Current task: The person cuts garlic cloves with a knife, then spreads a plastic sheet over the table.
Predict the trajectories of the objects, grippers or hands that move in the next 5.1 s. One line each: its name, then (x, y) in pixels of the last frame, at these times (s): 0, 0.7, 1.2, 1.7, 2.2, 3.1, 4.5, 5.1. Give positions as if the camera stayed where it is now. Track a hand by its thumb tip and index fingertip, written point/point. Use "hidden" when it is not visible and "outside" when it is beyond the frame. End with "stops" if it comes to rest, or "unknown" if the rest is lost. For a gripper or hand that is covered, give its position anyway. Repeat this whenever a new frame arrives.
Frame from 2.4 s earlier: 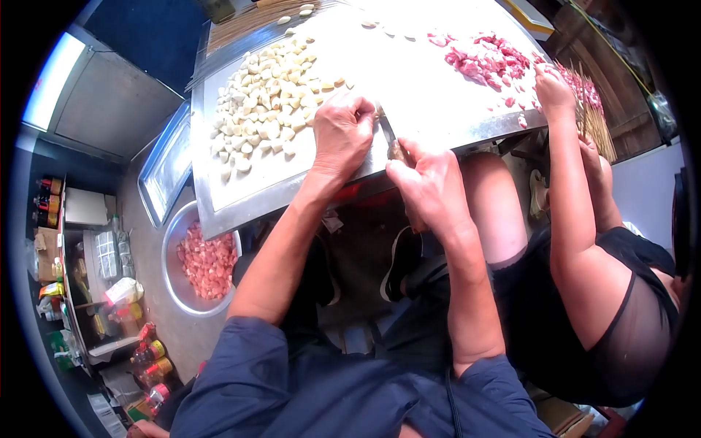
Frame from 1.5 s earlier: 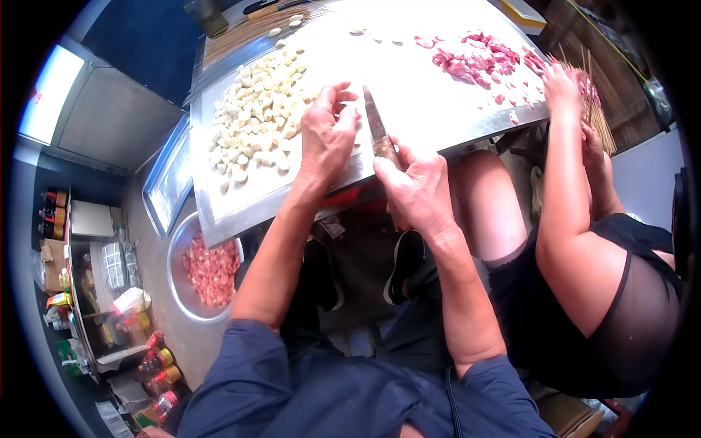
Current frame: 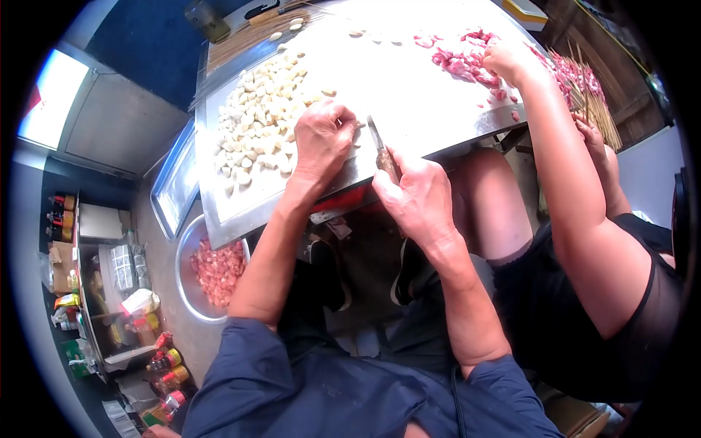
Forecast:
wooden-handled knife: (382, 153) (370, 156) (371, 139) (378, 136) (381, 136) (372, 164) (361, 147) (364, 135)
peeled garlic clove: hidden hidden hidden (340, 90) (345, 89) (352, 136) (348, 136) (339, 130)
left hand: (349, 121)/(350, 119) (344, 122)/(349, 121) (320, 113)/(321, 105) (326, 84)/(332, 80) (346, 92)/(354, 88) (349, 134)/(345, 129) (342, 133)/(342, 131) (325, 130)/(331, 123)
right hand: (383, 170)/(387, 159) (373, 172)/(378, 172) (370, 159)/(377, 158) (377, 158)/(383, 147) (380, 158)/(387, 137) (377, 181)/(381, 172) (365, 165)/(371, 165) (364, 160)/(368, 145)

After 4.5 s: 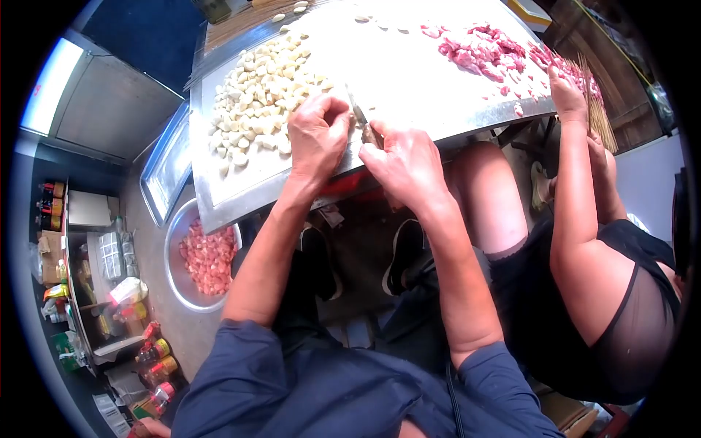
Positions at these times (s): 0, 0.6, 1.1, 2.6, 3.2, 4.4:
wooden-handled knife: (367, 129) (371, 117) (369, 123) (421, 114) (408, 121) (401, 143)
peeled garlic clove: (363, 18) (363, 18) (363, 18) (382, 20) (352, 106) (379, 115)
left hand: (346, 116)/(346, 113) (329, 111)/(335, 105) (350, 112)/(343, 97) (400, 31)/(393, 27) (355, 115)/(350, 96) (372, 114)/(373, 111)
right hand: (371, 147)/(376, 149) (371, 143)/(374, 128) (370, 146)/(362, 133) (417, 144)/(425, 115) (408, 146)/(407, 122) (402, 158)/(407, 149)

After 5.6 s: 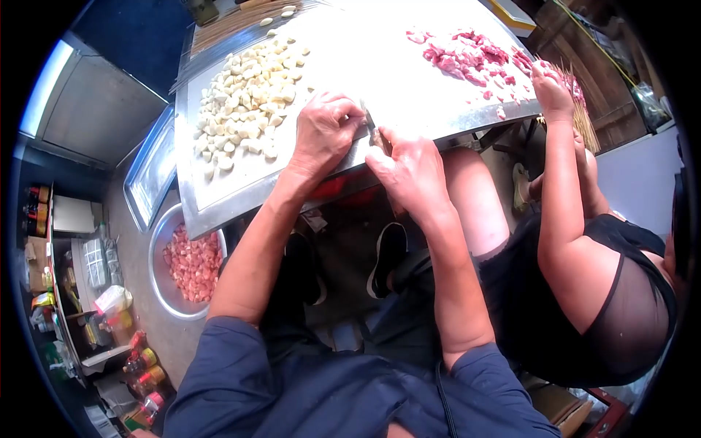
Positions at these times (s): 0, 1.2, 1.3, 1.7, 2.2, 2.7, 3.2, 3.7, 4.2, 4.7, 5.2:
wooden-handled knife: (376, 136) (371, 141) (370, 145) (365, 151) (362, 150) (361, 135) (354, 138) (351, 151) (350, 161) stops
left hand: (359, 120)/(359, 119) (340, 124)/(342, 121) (341, 123)/(343, 122) (340, 126)/(340, 120) (340, 125)/(342, 119) (322, 116)/(330, 107) (331, 134)/(327, 127) (327, 135)/(326, 131) stops
right hand: (371, 149)/(382, 147) (370, 160)/(374, 137) (369, 161)/(373, 145) (369, 170)/(375, 165) (360, 163)/(366, 163) (361, 152)/(366, 143) (357, 164)/(362, 157) (355, 176)/(360, 167) (354, 183)/(361, 176) (347, 175)/(352, 173) (353, 178)/(359, 175)

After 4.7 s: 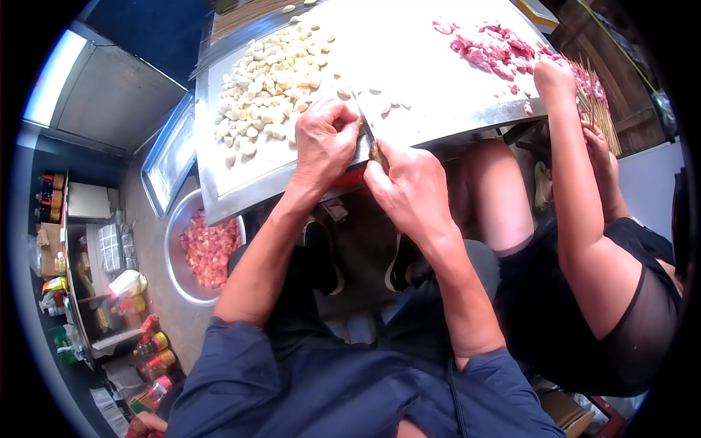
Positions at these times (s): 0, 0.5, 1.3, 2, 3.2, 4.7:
wooden-handled knife: (373, 146) (377, 147) (404, 134) (375, 144) (373, 123) (373, 146)
left hand: (354, 120)/(352, 122) (352, 119)/(348, 120) (353, 98)/(350, 92) (349, 111)/(350, 107) (340, 83)/(333, 84) (350, 121)/(351, 119)
right hand: (375, 164)/(380, 162) (381, 167)/(387, 164) (404, 152)/(410, 150) (377, 170)/(384, 164) (374, 143)/(377, 130) (375, 167)/(383, 167)

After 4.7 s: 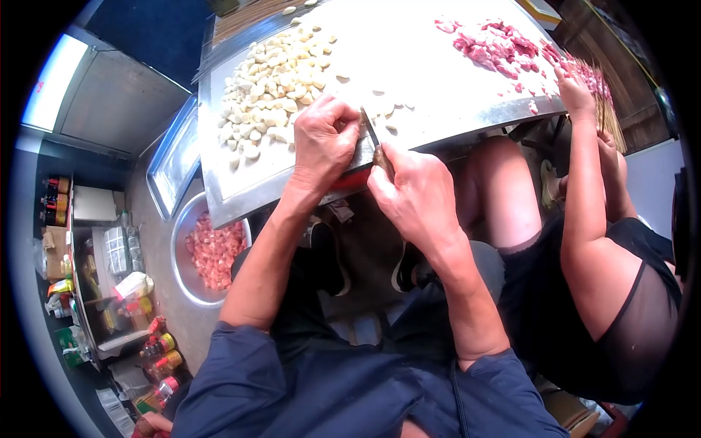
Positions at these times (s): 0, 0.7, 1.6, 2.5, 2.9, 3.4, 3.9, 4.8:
wooden-handled knife: (377, 148) (387, 122) (426, 114) (406, 100) (404, 99) (427, 111) (413, 118) (360, 108)
peeled garlic clove: hidden hidden hidden hidden hidden (364, 60) (346, 84) (232, 252)
left hand: (353, 123)/(354, 121) (341, 112)/(342, 109) (335, 37)/(343, 28) outside (317, 0)/outside (357, 65)/(369, 55) (340, 86)/(343, 80) (221, 252)/(227, 247)
right hand: (378, 169)/(387, 169) (379, 144)/(388, 134) (422, 141)/(425, 116) (408, 130)/(415, 98) (406, 131)/(414, 98) (426, 143)/(437, 113) (411, 145)/(416, 119) (372, 148)/(373, 118)

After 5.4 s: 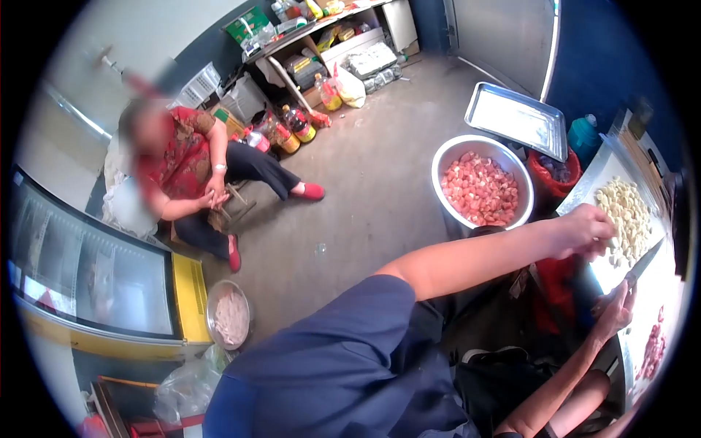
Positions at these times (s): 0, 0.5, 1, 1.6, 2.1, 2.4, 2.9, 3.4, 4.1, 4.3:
wooden-handled knife: (635, 272) (621, 255) (610, 249) (603, 262) (618, 260) (611, 291) (614, 303) (623, 312) (621, 303) (621, 303)
peeled garlic clove: (611, 242) (579, 220) (571, 216) (671, 207) hidden hidden hidden hidden hidden hidden
left hand: (612, 229)/(609, 236) (579, 222)/(577, 228) (568, 203)/(570, 213) (566, 213)/(572, 219) unknown
right hand: (626, 281)/(631, 274) (609, 269)/(618, 261) (600, 267)/(608, 256) (591, 269)/(600, 257) (602, 279)/(616, 269) (600, 297)/(611, 290) (607, 315)/(610, 310) (616, 318)/(613, 319) (612, 315)/(614, 311) (612, 314)/(615, 312)

